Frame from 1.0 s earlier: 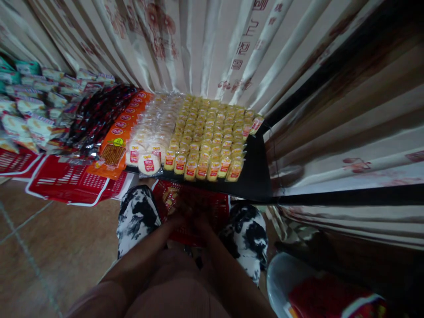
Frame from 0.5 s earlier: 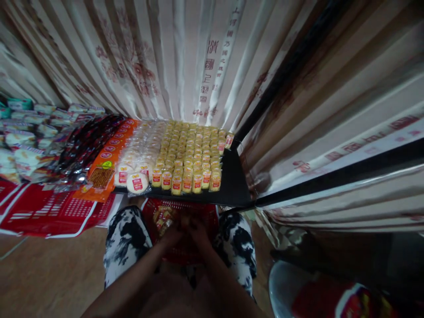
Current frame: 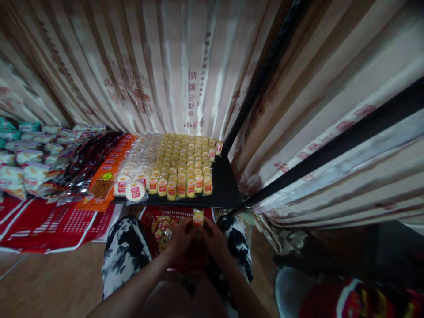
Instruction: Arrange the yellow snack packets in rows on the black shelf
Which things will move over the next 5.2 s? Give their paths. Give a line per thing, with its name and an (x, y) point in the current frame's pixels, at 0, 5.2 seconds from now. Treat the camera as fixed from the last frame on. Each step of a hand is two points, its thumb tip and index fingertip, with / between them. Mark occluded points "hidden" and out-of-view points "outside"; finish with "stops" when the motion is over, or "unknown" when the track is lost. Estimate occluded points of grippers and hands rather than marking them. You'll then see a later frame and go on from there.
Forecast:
yellow snack packet: (198, 217) (212, 159)
right hand: (201, 227)/(201, 217) (187, 231)/(189, 216)

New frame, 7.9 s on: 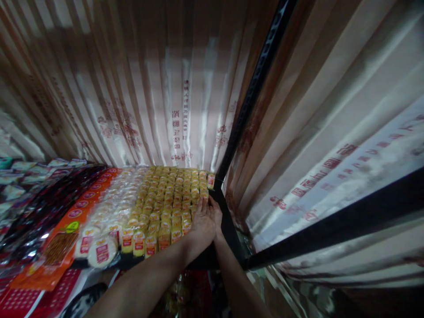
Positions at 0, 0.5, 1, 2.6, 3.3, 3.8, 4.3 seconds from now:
yellow snack packet: hidden hidden hidden hidden hidden outside (179, 314)

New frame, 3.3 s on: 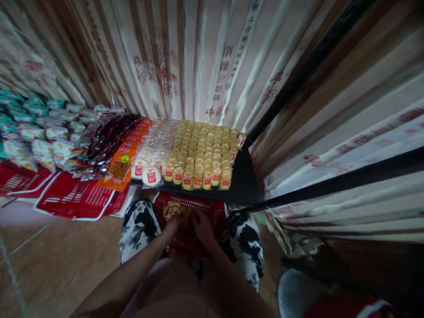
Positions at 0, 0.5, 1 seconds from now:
yellow snack packet: hidden (196, 225) (218, 216)
left hand: (190, 220)/(191, 220) (190, 222)/(192, 224) (221, 207)/(219, 222)
right hand: (196, 219)/(190, 208) (203, 229)/(199, 215) (219, 224)/(219, 209)

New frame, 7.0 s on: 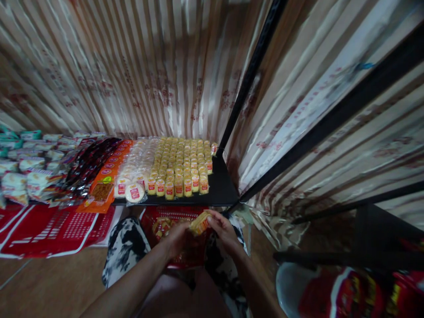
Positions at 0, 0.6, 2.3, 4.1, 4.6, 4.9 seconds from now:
yellow snack packet: (200, 223) (205, 214) hidden (211, 171) stops
left hand: (195, 225)/(200, 226) (204, 216)/(202, 208) unknown
right hand: (208, 217)/(203, 212) (215, 211)/(212, 207) (213, 175)/(213, 170) unknown

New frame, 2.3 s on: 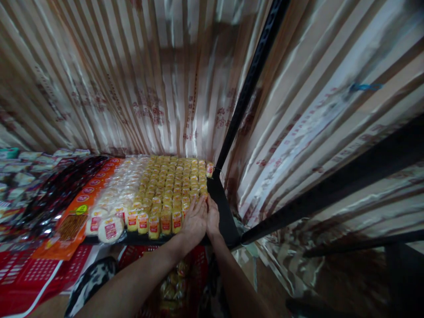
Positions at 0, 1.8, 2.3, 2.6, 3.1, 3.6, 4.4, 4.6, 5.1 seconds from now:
yellow snack packet: hidden hidden hidden hidden (180, 273) (187, 259) (211, 206) (208, 202) (206, 205)

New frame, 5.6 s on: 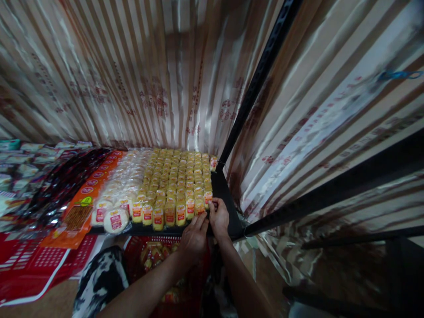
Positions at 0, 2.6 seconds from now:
left hand: (203, 231)/(208, 220) (169, 283)/(176, 279)
right hand: (211, 201)/(211, 202) (174, 275)/(170, 275)

